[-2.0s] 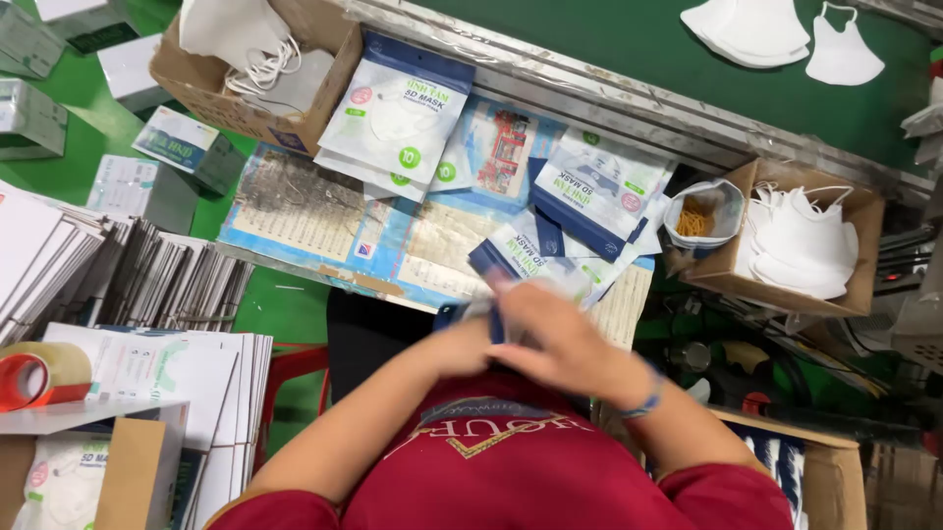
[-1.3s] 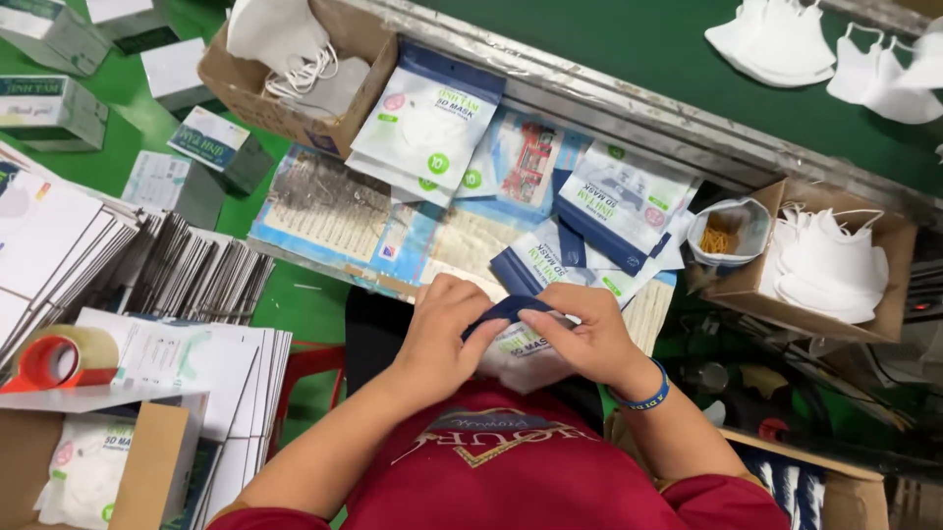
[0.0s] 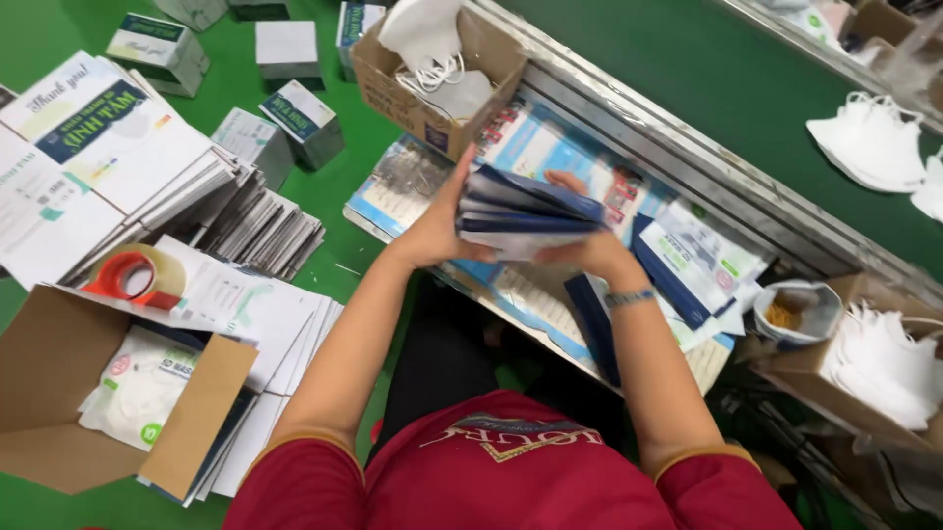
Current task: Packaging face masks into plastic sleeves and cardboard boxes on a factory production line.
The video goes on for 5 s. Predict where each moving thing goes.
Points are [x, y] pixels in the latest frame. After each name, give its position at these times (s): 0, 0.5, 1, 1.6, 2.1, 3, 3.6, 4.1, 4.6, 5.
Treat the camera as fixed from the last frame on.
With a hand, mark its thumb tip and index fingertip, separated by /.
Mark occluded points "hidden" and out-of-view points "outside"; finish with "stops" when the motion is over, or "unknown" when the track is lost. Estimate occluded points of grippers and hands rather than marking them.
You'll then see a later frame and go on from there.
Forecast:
stack of navy and white mask pouches: [528, 215] [435, 276] [14, 438] [101, 398] [105, 431] hidden hidden hidden hidden hidden
white printed cardboard mask box: [125, 390] [125, 390] [125, 390] [125, 390] [125, 390] [159, 398] [165, 404] [163, 406] [152, 413] [152, 442]
orange tape dispenser: [136, 280] [136, 280] [136, 280] [136, 280] [136, 280] [136, 280] [136, 280] [162, 293] [164, 312] [183, 366]
left hand: [492, 260]/[469, 143] [436, 328]/[424, 270] outside/[5, 411] [172, 371]/[101, 348] [26, 491]/outside [177, 435]/[100, 444] [150, 433]/[94, 426] [115, 438]/[92, 427] [109, 443]/[84, 431] [74, 444]/[48, 443]
right hand: [537, 263]/[551, 175] [463, 336]/[459, 287] [381, 478]/[331, 423] [582, 403]/[541, 333] [492, 395]/[440, 351] [165, 332]/[183, 305] [203, 432]/[173, 391] [189, 335]/[174, 297] [149, 299]/[168, 304] [175, 372]/[198, 359]

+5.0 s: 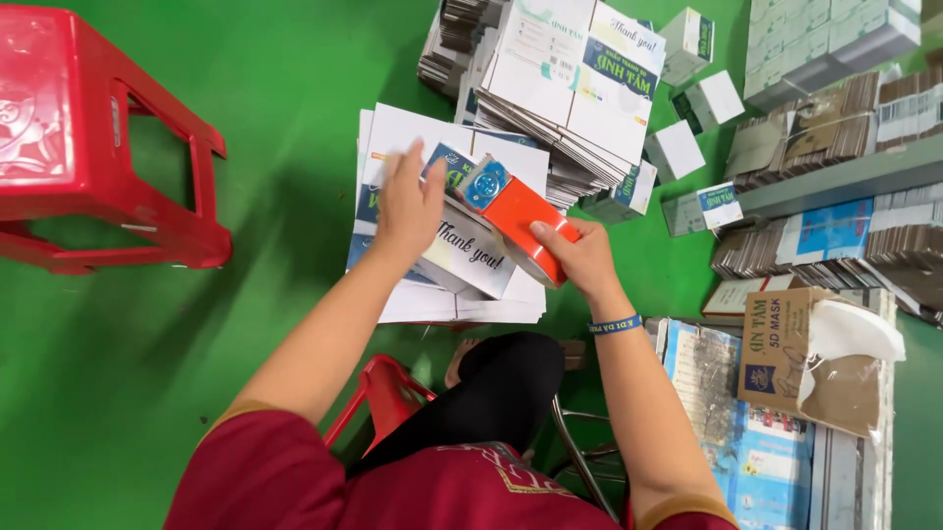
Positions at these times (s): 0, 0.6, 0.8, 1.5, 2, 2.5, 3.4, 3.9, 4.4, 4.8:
white printed cardboard mask box: [464, 228] [461, 225] [461, 225] [460, 217] [478, 217] [481, 218] [464, 223] [435, 228] [760, 104] [735, 79]
orange tape dispenser: [519, 218] [507, 220] [509, 228] [498, 223] [510, 215] [593, 296] [552, 150] [573, 154] stops
left hand: [441, 166]/[429, 141] [450, 173]/[453, 182] [416, 150]/[416, 153] [411, 174]/[406, 174] [459, 179]/[446, 129] [459, 184]/[451, 135] [467, 201]/[474, 161] [391, 198]/[408, 213] [667, 32]/[660, 36] [557, 119]/[563, 100]
right hand: [537, 226]/[535, 231] [523, 230]/[526, 233] [518, 231]/[528, 238] [495, 209]/[530, 235] [509, 206]/[539, 232] [604, 288]/[607, 301] [505, 165]/[526, 136] [522, 253]/[485, 239] outside/[920, 195] [803, 355]/[808, 334]

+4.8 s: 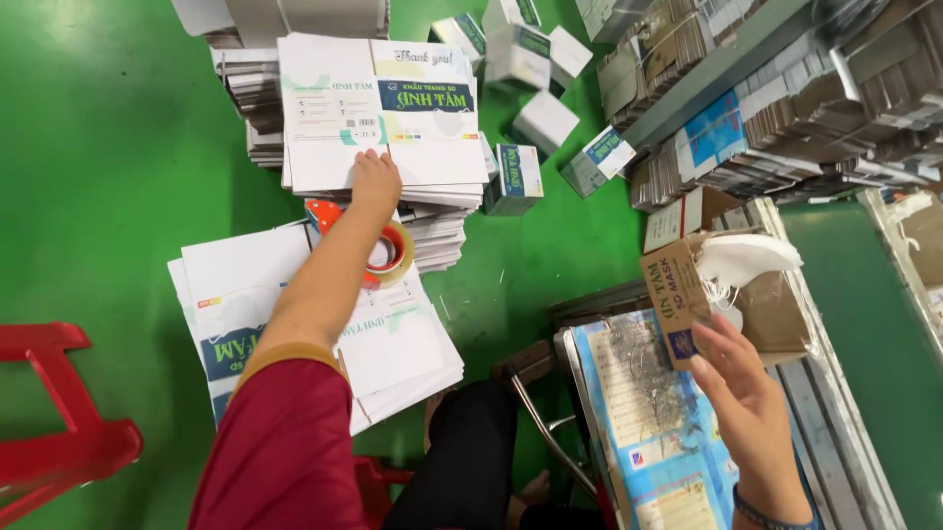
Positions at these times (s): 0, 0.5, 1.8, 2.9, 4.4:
white printed cardboard mask box: [380, 115] outside [303, 404] [323, 413] [307, 370]
left hand: [385, 173]/[381, 151] [202, 350]/[212, 333] [242, 509]/[224, 474] [371, 501]/[358, 396] [243, 375]/[227, 323]
right hand: [699, 366]/[698, 331] [630, 373]/[612, 346] [373, 343]/[380, 331] [395, 326]/[391, 295] [262, 429]/[258, 323]

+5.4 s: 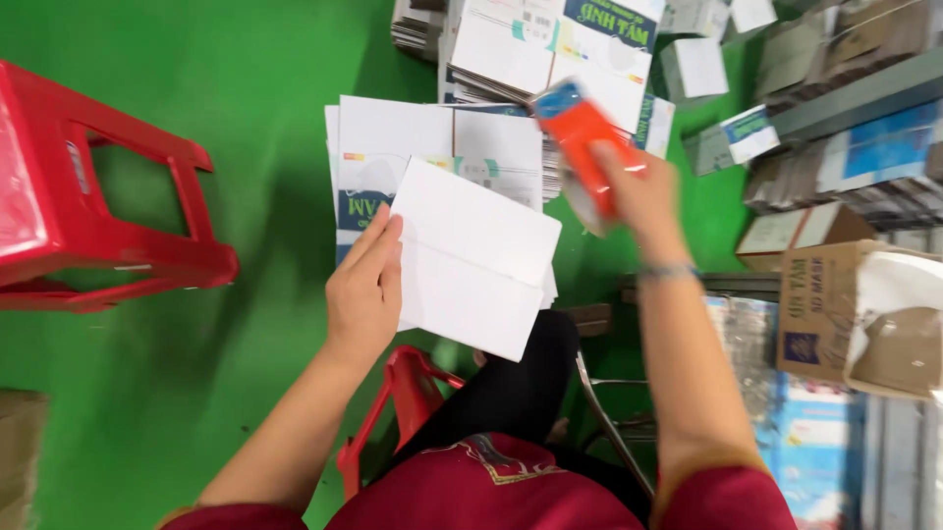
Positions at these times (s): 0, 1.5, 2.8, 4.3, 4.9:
orange tape dispenser: [586, 150] [523, 327] [484, 340] [657, 273] [486, 151]
white printed cardboard mask box: [471, 259] [445, 317] [467, 302] [513, 310] [495, 305]
left hand: [395, 248]/[396, 220] [437, 264]/[450, 283] [415, 237]/[403, 235] [464, 265]/[455, 202] [440, 248]/[436, 194]
right hand: [601, 150]/[605, 156] [567, 328]/[564, 317] [502, 327]/[536, 326] [650, 244]/[677, 264] [602, 302]/[556, 266]

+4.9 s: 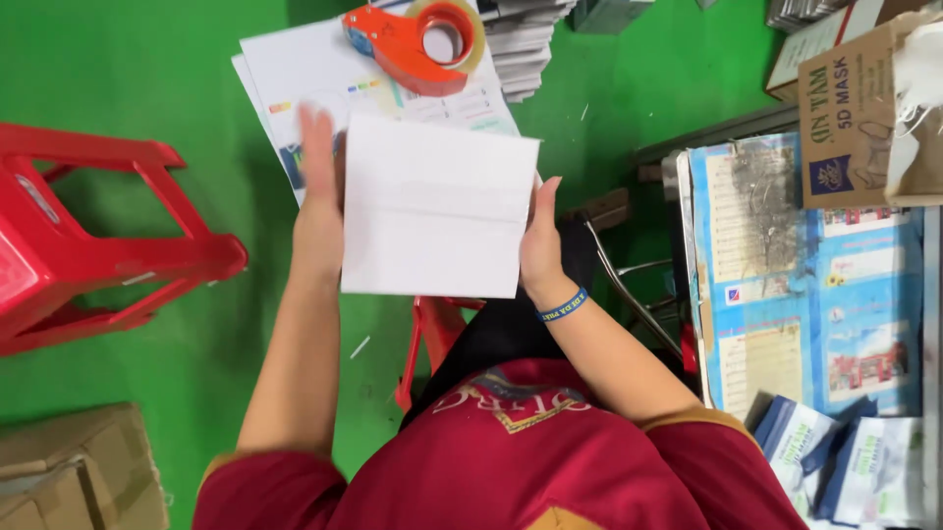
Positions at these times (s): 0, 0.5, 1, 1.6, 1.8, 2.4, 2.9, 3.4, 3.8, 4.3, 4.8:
white printed cardboard mask box: [438, 209] [397, 163] [422, 172] [386, 146] [343, 142] [343, 152] [330, 156] [325, 156] [321, 156] [323, 148] [332, 149]
left hand: [344, 157]/[332, 104] [308, 222]/[280, 168] [441, 253]/[462, 225] [425, 245]/[403, 221] [412, 225]/[388, 213] [402, 239]/[375, 229] [392, 246]/[364, 232] [388, 244]/[366, 225] [387, 242]/[365, 219] [392, 238]/[366, 225] [392, 231]/[368, 209]
right hand: [553, 179]/[503, 157] [528, 140]/[499, 98] [464, 85]/[465, 57] [516, 66]/[489, 62] [550, 141]/[554, 143] [476, 259]/[477, 236] [443, 281]/[460, 270] [442, 276]/[459, 266] [440, 276]/[459, 262] [450, 266]/[462, 243] [434, 254]/[442, 228]

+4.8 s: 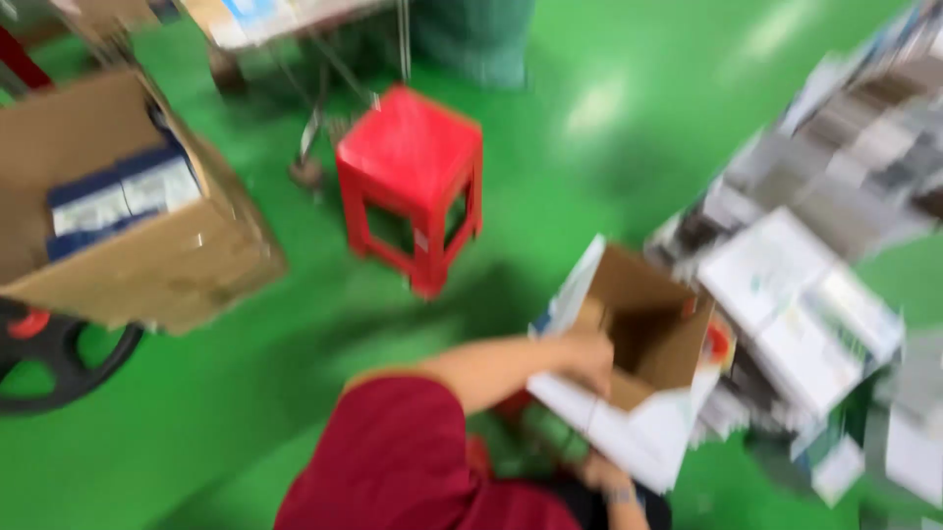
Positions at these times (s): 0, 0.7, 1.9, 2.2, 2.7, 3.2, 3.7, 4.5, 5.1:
white printed cardboard mask box: [637, 327] [646, 330] [648, 331] [649, 331] [617, 325] [626, 351] stops
left hand: [605, 395]/[599, 370] [635, 381]/[603, 374] [638, 370]/[603, 369] [639, 371]/[603, 369] [649, 412]/[663, 387] outside outside outside outside
right hand: [564, 442]/[580, 435] [586, 496]/[591, 497] [600, 513]/[602, 515] [604, 520]/[600, 521] outside outside outside outside outside

